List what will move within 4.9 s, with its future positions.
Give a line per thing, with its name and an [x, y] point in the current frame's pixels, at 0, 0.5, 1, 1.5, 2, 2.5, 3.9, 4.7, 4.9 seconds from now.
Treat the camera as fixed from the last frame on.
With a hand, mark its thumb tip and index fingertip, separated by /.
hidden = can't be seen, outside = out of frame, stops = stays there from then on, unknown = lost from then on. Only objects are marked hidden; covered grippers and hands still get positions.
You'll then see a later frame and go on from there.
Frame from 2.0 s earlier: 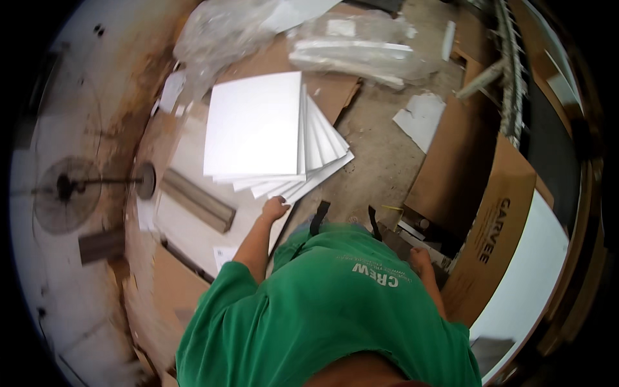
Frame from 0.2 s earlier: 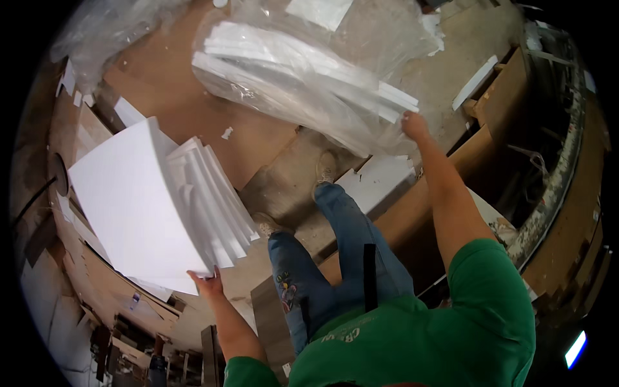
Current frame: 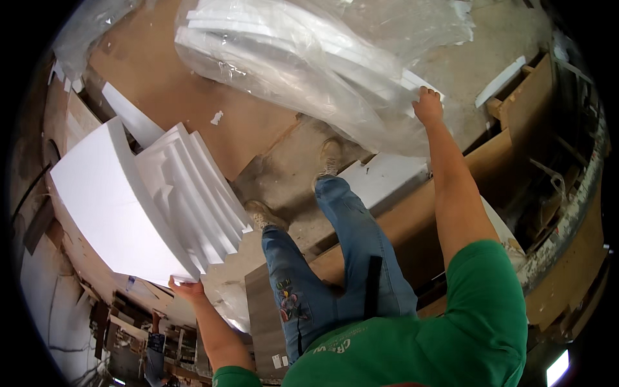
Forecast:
large square white foam sheet: [114, 205] [104, 228] [114, 345] outside outside outside outside [175, 331] [182, 311]
long flat white foam strip: [334, 44] [374, 73] [446, 331] [133, 381] [145, 339] [167, 369] outside [144, 307] [149, 300]
left hand: [170, 275]/[176, 265] [163, 295]/[166, 280] [173, 334]/[162, 316] [185, 372]/[176, 360] outside/[178, 373] outside outside [161, 346]/[162, 338] [166, 335]/[166, 326]
right hand: [419, 102]/[423, 94] [479, 170]/[482, 164] [476, 301]/[470, 292] outside [180, 384]/[166, 373] outside [194, 348]/[197, 346] [223, 341]/[224, 340] [233, 337]/[233, 335]

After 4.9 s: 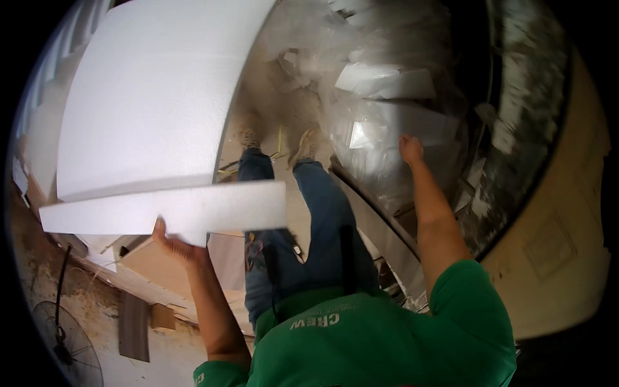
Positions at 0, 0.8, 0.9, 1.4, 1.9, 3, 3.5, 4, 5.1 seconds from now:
large square white foam sheet: [150, 97] [221, 114] [219, 110] [194, 106] [174, 105] [135, 151] [141, 182] [141, 179] [74, 230]
long flat white foam strip: [164, 210] [224, 209] [222, 210] [204, 220] [189, 224] [128, 293] [150, 302] [141, 295] [124, 356]
rectangular white foam panel: [401, 126] [401, 126] [412, 128] [416, 122] [458, 105] [250, 64] [225, 102] [227, 107] [143, 104]
thin white foam stick: hidden hidden hidden hidden hidden hidden hidden [359, 21] [335, 12]
left hand: [159, 223]/[164, 201] [210, 207]/[210, 200] [207, 209]/[210, 199] [182, 223]/[191, 205] [165, 230]/[176, 205] [139, 305]/[141, 279] [157, 309]/[163, 296] [146, 300]/[154, 286] [153, 363]/[145, 341]
right hand: [401, 139]/[400, 138] [388, 136]/[381, 130] [397, 143]/[391, 138] [403, 124]/[400, 120] [445, 93]/[448, 92] [238, 207]/[223, 207] [358, 18]/[355, 17] [369, 28]/[366, 26] [330, 53]/[322, 31]

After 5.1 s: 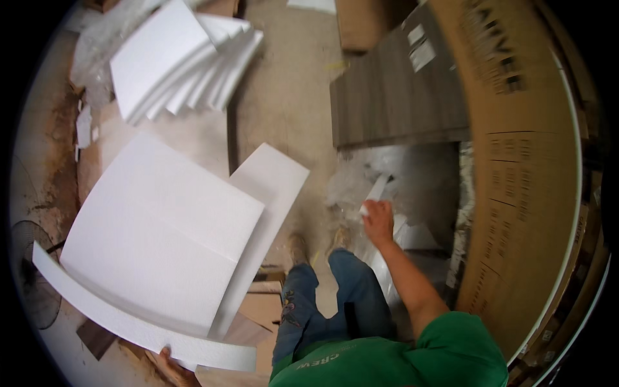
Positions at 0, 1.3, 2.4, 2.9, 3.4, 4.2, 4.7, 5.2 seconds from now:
long flat white foam strip: [135, 331] [109, 6] hidden hidden hidden hidden hidden hidden
thin white foam stick: [375, 193] outside hidden hidden hidden hidden hidden hidden
right hand: [366, 218]/[365, 204] outside unknown

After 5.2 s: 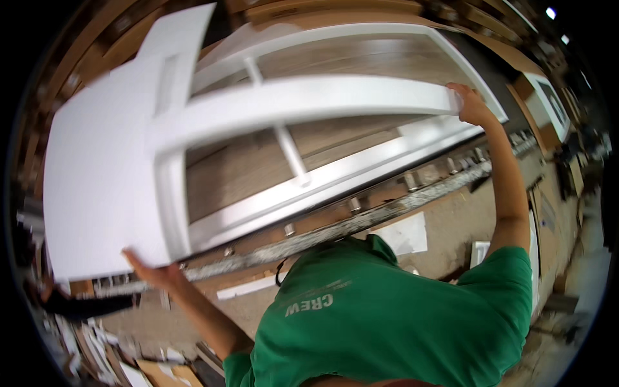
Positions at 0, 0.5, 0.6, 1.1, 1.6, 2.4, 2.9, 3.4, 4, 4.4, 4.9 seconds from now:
large square white foam sheet: [106, 174] [122, 173] [123, 178] [122, 174] [128, 154] [148, 148] [150, 147] [158, 144] [175, 138] stops
long flat white foam strip: [309, 100] [388, 152] [387, 156] [399, 128] [419, 130] [429, 121] [431, 123] [432, 122] [436, 125] [449, 116] [448, 117]
rectangular white foam panel: [174, 102] [223, 68] [222, 72] [213, 106] [214, 105] [226, 88] [237, 83] [242, 101] [287, 63] stops
thin white foam stick: [278, 126] [278, 126] [278, 126] [278, 126] [278, 126] [278, 126] [278, 126] [278, 126] [278, 126] [310, 101] [315, 103]
left hand: [125, 252]/[129, 239] [133, 243]/[139, 231] [136, 245]/[139, 238] [140, 226]/[144, 216] [142, 232]/[142, 221] [142, 242]/[149, 228] [146, 240]/[153, 224] [156, 225]/[161, 213] [142, 266]/[145, 254] [343, 162]/[371, 134] [361, 175]/[360, 130]
right hand: [462, 112]/[449, 88] [480, 113]/[472, 104] [481, 110]/[477, 104] [407, 106]/[392, 76] [373, 164]/[341, 137] [384, 158]/[354, 134] [389, 156]/[362, 134] [407, 150]/[383, 126] [410, 148]/[388, 131] [398, 144]/[381, 129] [525, 131]/[529, 119]

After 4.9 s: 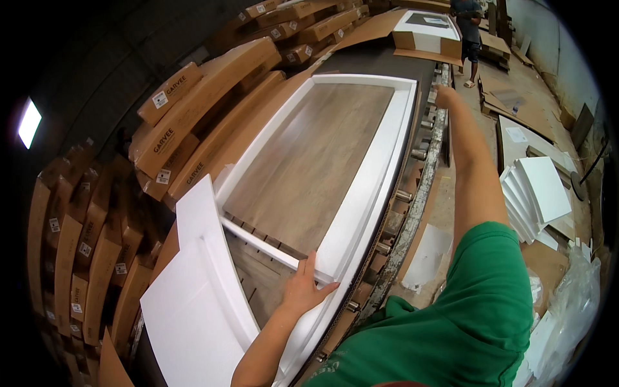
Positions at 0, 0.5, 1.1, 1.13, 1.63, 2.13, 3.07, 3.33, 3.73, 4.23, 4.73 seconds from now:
large square white foam sheet: [192, 319] [192, 319] [192, 319] [192, 319] [192, 319] [192, 319] [214, 312] [182, 320] [181, 304] [199, 300] [213, 303]
long flat white foam strip: [368, 179] [368, 179] [368, 179] [367, 175] [374, 165] [383, 159] [388, 127] stops
rectangular white foam panel: [218, 256] [218, 256] [218, 256] [218, 256] [218, 256] [218, 256] [242, 272] [231, 283] [262, 194] [345, 102] [354, 91]
thin white foam stick: [271, 250] [273, 240] [273, 236] [276, 236] [278, 224] [279, 229] stops
left hand: [335, 285]/[311, 253] [329, 281]/[317, 251] [332, 270]/[327, 252] [334, 270]/[328, 253] [337, 254]/[330, 243] [319, 256]/[302, 233] outside outside outside outside outside
right hand: [438, 100]/[433, 86] [441, 105]/[434, 88] [352, 232]/[334, 221] [355, 238]/[337, 228] [372, 223]/[347, 195] [358, 180]/[364, 155] [236, 274]/[237, 249] [248, 280]/[256, 281] [285, 188]/[286, 193] [332, 118]/[349, 121] [289, 254]/[287, 233]

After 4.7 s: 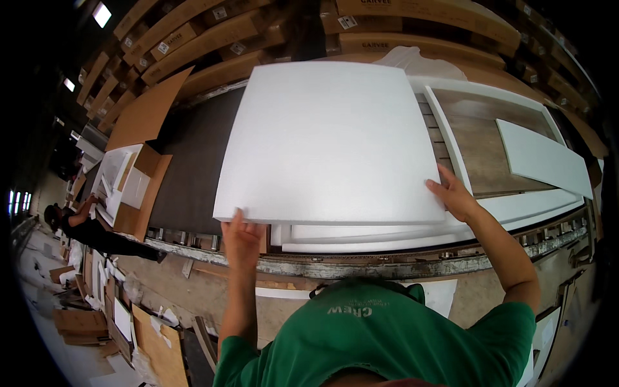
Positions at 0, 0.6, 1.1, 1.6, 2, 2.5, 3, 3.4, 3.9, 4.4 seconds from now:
large square white foam sheet: [329, 140] [372, 154] [383, 152] [386, 167] [391, 168] [385, 173] [391, 171] [375, 161] stops
rectangular white foam panel: [544, 158] [544, 158] [544, 158] [544, 158] [544, 158] [544, 158] [554, 158] [547, 159] [540, 141] [514, 134]
thin white foam stick: [451, 143] [451, 143] [451, 143] [451, 143] [460, 96] hidden hidden hidden hidden hidden
left hand: [232, 211]/[234, 205] [294, 200]/[291, 198] [320, 154]/[304, 140] [342, 152]/[325, 131] [333, 151]/[321, 132] [337, 149]/[334, 131] [397, 136]/[391, 120] [462, 114]/[448, 99] [458, 111]/[445, 97] [458, 105]/[446, 91]
right hand: [428, 181]/[434, 167] [466, 182]/[471, 175] [470, 190]/[477, 185] [440, 152]/[446, 134] [445, 123]/[454, 112] [448, 123]/[456, 118] [527, 178]/[526, 159] [558, 186]/[554, 160] [549, 161]/[545, 145] [525, 153]/[518, 141]

